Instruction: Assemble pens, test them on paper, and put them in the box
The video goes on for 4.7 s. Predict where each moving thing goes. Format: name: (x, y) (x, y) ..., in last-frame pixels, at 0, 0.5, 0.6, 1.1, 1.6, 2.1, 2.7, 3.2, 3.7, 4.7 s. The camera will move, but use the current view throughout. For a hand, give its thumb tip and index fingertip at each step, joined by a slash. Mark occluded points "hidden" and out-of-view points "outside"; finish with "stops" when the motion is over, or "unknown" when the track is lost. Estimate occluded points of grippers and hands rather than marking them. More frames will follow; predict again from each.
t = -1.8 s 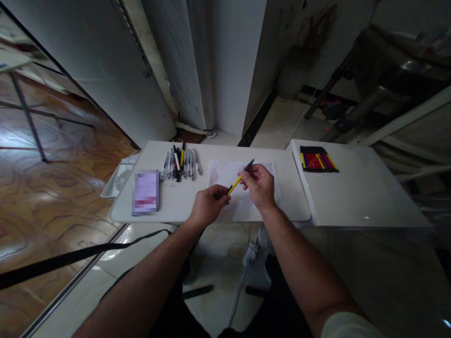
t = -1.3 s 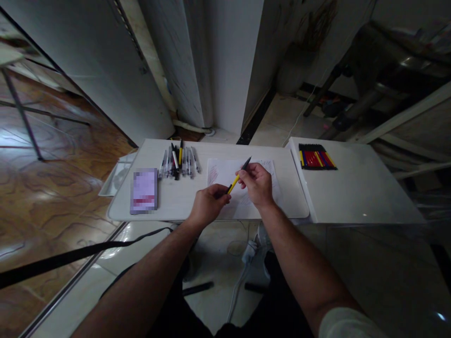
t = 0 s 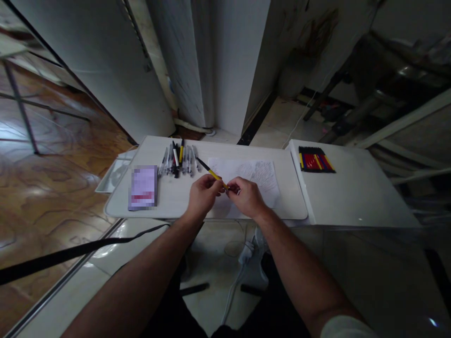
yellow pen with black grip: (213, 175) (225, 175) (228, 174) (255, 165) (305, 171) (318, 174) (323, 170) (330, 165) (331, 164) (338, 156)
left hand: (224, 181)/(222, 183) (233, 180)/(230, 183) (236, 180)/(232, 182) (248, 186)/(246, 183) (246, 192)/(246, 190) (250, 193)/(250, 190) (252, 190)/(252, 189) (255, 189)/(254, 188) stops
right hand: (228, 191)/(227, 188) (235, 190)/(235, 189) (238, 189)/(236, 188) (258, 183)/(256, 181) (307, 186)/(304, 185) (319, 189)/(316, 188) (323, 185)/(320, 184) (330, 182)/(327, 180) (331, 181)/(328, 179) (338, 169)/(338, 168)

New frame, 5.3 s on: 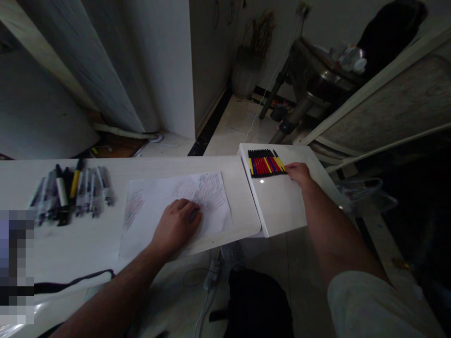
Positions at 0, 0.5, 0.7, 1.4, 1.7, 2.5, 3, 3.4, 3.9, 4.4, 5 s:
white pen barrel: (62, 192) (62, 192) (62, 192) (62, 192) (62, 192) (62, 192) (62, 192) (62, 192) (77, 193) (79, 191) (134, 196)
black pen grip section: (58, 172) (58, 172) (58, 172) hidden hidden hidden hidden hidden (74, 171) (77, 171) (136, 170)
left hand: (200, 213)/(200, 211) (200, 213)/(200, 211) (200, 213)/(199, 211) (199, 216)/(200, 215) (172, 213)/(177, 210) (65, 210)/(63, 206) (62, 208)/(60, 202) (76, 210)/(73, 205) (77, 213)/(73, 210) (77, 212)/(73, 210) (123, 215)/(128, 212)
right hand: (284, 169)/(284, 168) (284, 169)/(283, 167) (284, 169)/(282, 168) (288, 168)/(288, 166) (244, 178)/(246, 177) (194, 198)/(196, 198) (191, 199)/(192, 199) (189, 199)/(191, 199) (189, 200)/(190, 200) (188, 201)/(189, 202) (182, 201)/(185, 201)

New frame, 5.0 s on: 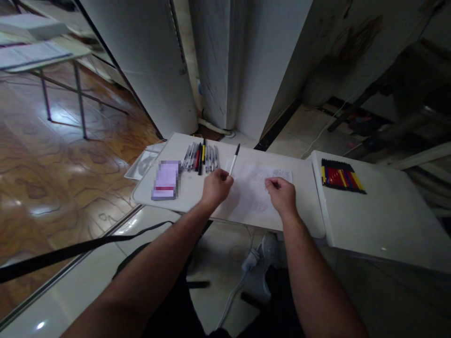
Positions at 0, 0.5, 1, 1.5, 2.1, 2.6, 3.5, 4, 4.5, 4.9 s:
white pen barrel: (232, 167) (252, 190) (249, 193) (248, 190) (249, 189) (250, 190) (253, 192) stops
black pen grip section: (237, 150) (266, 175) (262, 180) (260, 180) (260, 180) stops
left hand: (228, 177)/(228, 176) (243, 201)/(243, 199) (246, 201)/(243, 199) (243, 199)/(240, 198) (243, 197)/(241, 197) (244, 198)/(242, 198) (248, 199)/(248, 201) (248, 199)/(250, 205) (250, 202)/(243, 198) (249, 203)/(244, 199)

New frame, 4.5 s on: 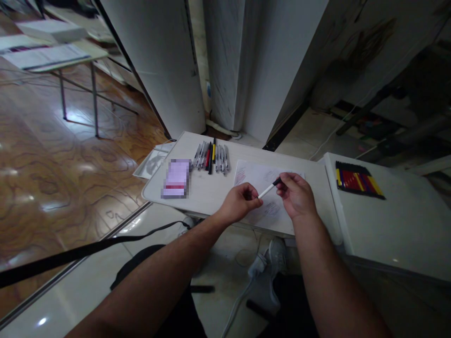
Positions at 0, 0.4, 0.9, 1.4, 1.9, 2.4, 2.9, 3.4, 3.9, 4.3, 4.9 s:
left hand: (264, 203)/(256, 198) (263, 204)/(257, 200) (265, 205)/(259, 201) (264, 205)/(261, 204) (265, 203)/(261, 203) (257, 201)/(254, 198) (258, 203)/(255, 200) (259, 202)/(258, 201) (255, 201)/(254, 196) (256, 203)/(256, 198) (257, 203)/(258, 202)
right hand: (281, 174)/(284, 177) (280, 174)/(285, 177) (280, 175)/(285, 178) (280, 175)/(283, 178) (282, 175)/(279, 172) (273, 178)/(279, 180) (272, 179)/(277, 180) (273, 179)/(272, 174) (270, 179)/(275, 179) (268, 181)/(274, 179) (269, 182)/(270, 172)

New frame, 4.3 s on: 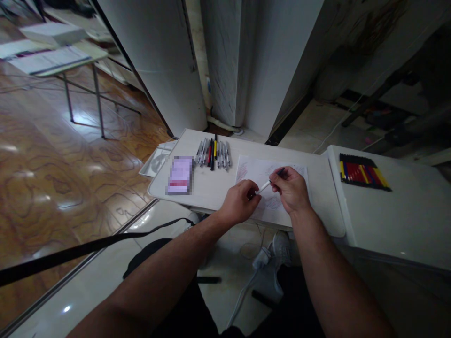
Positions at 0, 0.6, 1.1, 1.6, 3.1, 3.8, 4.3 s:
white pen barrel: (263, 188) (263, 188) (262, 186) (261, 185) (258, 184) (253, 180) (259, 185)
black pen grip section: (278, 176) (274, 173) (274, 171) (277, 171) (289, 165) (273, 183) hidden
thin ink refill: hidden hidden hidden hidden (269, 175) (262, 165) (270, 174)
left hand: (257, 197)/(257, 192) (259, 198)/(259, 196) (258, 195)/(257, 194) (254, 193)/(254, 190) (253, 191)/(253, 189) (252, 187)/(250, 186) (256, 192)/(254, 190)
right hand: (269, 175)/(275, 174) (270, 176)/(271, 167) (272, 177)/(272, 165) (269, 175)/(274, 173) (283, 166)/(280, 164) (270, 186)/(274, 182) (269, 174)/(270, 172)

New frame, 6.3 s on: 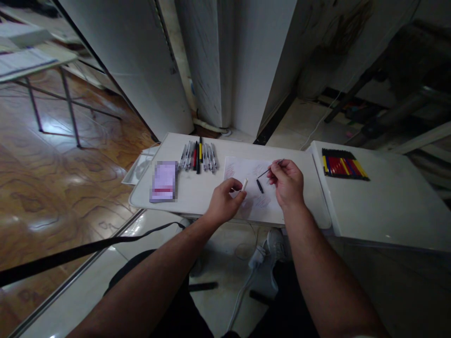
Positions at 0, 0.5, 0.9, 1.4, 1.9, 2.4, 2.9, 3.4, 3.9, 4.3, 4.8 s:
white pen barrel: (244, 188) (237, 180) (234, 179) (238, 181) (237, 182) (238, 182) (237, 183) (239, 183) (233, 181) (235, 185) (235, 186)
thin ink refill: (269, 170) (260, 180) (251, 188) hidden hidden hidden (255, 185) stops
left hand: (243, 192)/(241, 191) (238, 188)/(236, 186) (236, 188)/(233, 182) (238, 190)/(238, 185) (239, 191)/(239, 187) (239, 192)/(239, 187) (233, 188)/(234, 183) (241, 191)/(236, 184) (233, 189)/(230, 183) (231, 187)/(229, 183) (223, 186)/(223, 181)
right hand: (273, 163)/(276, 165) (258, 173)/(260, 175) (250, 184)/(250, 184) (251, 185)/(250, 187) (247, 189)/(250, 187) (250, 189)/(248, 186) (269, 172)/(268, 172) (261, 185)/(265, 181) (257, 181)/(257, 179) (277, 183)/(276, 177) (295, 190)/(294, 180)

